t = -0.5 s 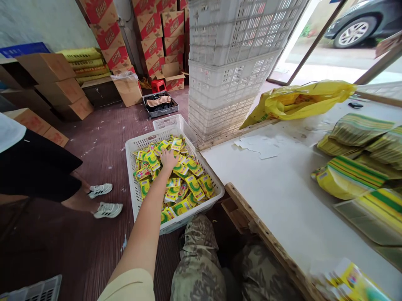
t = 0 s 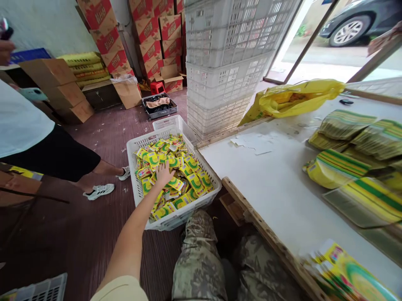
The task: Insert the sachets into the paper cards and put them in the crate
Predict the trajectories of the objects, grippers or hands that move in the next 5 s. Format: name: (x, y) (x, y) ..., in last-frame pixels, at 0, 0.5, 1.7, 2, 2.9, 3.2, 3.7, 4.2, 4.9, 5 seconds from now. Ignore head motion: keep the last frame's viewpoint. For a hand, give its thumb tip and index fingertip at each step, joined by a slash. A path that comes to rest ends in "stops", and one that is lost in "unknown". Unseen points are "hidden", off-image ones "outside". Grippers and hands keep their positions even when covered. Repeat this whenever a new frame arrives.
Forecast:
yellow-green paper card pack: (355, 274) (355, 274) (361, 277) (270, 262) (295, 283) (299, 290) (290, 297) (281, 281) hidden hidden
yellow-green paper card pack: hidden hidden hidden (385, 297) (385, 297) (385, 297) (385, 297) (385, 297) (365, 284) (357, 277)
left hand: (175, 170)/(168, 162) (176, 187)/(175, 184) outside/(315, 291) (284, 269)/(305, 271) outside/(325, 281) outside/(324, 282) outside outside/(302, 289) (228, 218)/(219, 187) (236, 224)/(227, 192)

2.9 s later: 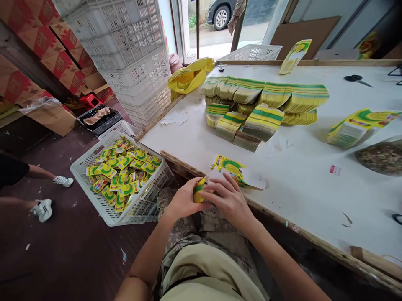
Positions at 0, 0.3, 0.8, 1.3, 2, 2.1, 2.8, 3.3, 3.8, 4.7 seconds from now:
yellow-green paper card pack: (202, 190) (206, 192) (206, 199) (202, 195) hidden hidden hidden hidden hidden hidden
yellow-green paper card pack: (231, 168) (231, 168) (231, 168) (231, 168) (228, 170) (228, 169) (233, 168) (186, 191) (200, 193) (208, 193)
left hand: (210, 206)/(201, 177) (212, 203)/(200, 178) (205, 213)/(204, 192) (202, 205)/(198, 189) (161, 179)/(146, 162) (165, 179)/(153, 162) (214, 199)/(212, 190) (178, 185)/(187, 183) (203, 207)/(193, 174) (206, 203)/(202, 184)
right hand: (212, 195)/(203, 190) (216, 185)/(210, 173) (202, 198)/(198, 180) (207, 202)/(197, 194) (235, 175)/(238, 167) (237, 176)/(237, 169) (238, 178)/(244, 172) (193, 206)/(194, 192) (213, 197)/(204, 195) (213, 197)/(205, 179)

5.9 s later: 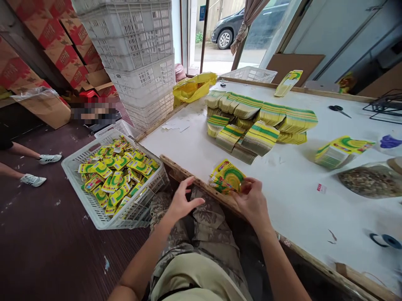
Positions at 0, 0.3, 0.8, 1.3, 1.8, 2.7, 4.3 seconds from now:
yellow-green paper card pack: (231, 176) (188, 191) (206, 193) (205, 204) (198, 204) (201, 202) hidden
yellow-green paper card pack: hidden (227, 178) (227, 178) (227, 178) (227, 178) (227, 178) (189, 195)
left hand: (202, 197)/(195, 178) (182, 182)/(194, 184) (196, 199)/(200, 185) (209, 216)/(204, 191) (203, 216)/(202, 194) (204, 214)/(203, 195) (181, 185)/(190, 186)
right hand: (229, 189)/(239, 180) (194, 213)/(199, 195) (222, 197)/(215, 196) (211, 197)/(215, 180) (202, 210)/(196, 192) (205, 209)/(198, 202) (192, 215)/(196, 199)

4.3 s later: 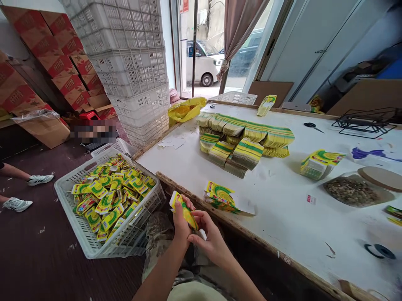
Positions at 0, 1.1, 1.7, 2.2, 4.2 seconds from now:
yellow-green paper card pack: (185, 212) (209, 230) (198, 214) (198, 213) hidden
yellow-green paper card pack: (222, 194) (222, 194) (222, 194) (222, 194) (181, 210)
left hand: (177, 202)/(187, 203) (210, 242)/(211, 211) (197, 225)/(196, 206) (199, 225)/(197, 205) (176, 216)/(182, 190)
right hand: (189, 234)/(192, 216) (209, 215)/(200, 205) (209, 220)/(203, 202) (203, 223)/(199, 212) (188, 228)/(193, 206)

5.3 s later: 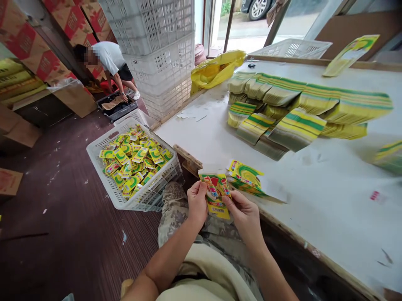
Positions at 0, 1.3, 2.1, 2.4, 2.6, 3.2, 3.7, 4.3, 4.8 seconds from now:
yellow-green paper card pack: (215, 191) (224, 207) (218, 204) (222, 197) (220, 198) (217, 200) (213, 193) hidden hidden
yellow-green paper card pack: (246, 175) (246, 175) (246, 175) (246, 175) (246, 175) (246, 175) (246, 175) (250, 174) (196, 193)
left hand: (206, 181)/(209, 186) (231, 222)/(231, 192) (221, 215)/(221, 187) (221, 209)/(217, 186) (220, 213)/(216, 189) (216, 212)/(215, 190) (209, 204)/(209, 183) (205, 193)/(202, 173) (190, 182)/(200, 184)
right hand: (222, 196)/(219, 196) (226, 197)/(216, 183) (222, 208)/(218, 188) (230, 203)/(231, 184) (233, 208)/(224, 195) (227, 211)/(221, 201) (225, 202)/(232, 182) (251, 183)/(266, 172) (202, 212)/(204, 195)

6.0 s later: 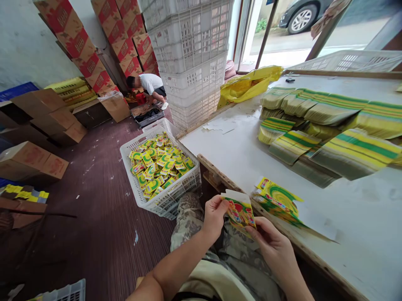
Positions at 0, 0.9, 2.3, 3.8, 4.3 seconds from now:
yellow-green paper card pack: (239, 211) (257, 226) (250, 220) hidden hidden
left hand: (229, 199)/(231, 202) (269, 255)/(262, 207) (248, 236)/(249, 210) (231, 208)/(229, 196) (237, 214)/(236, 204)

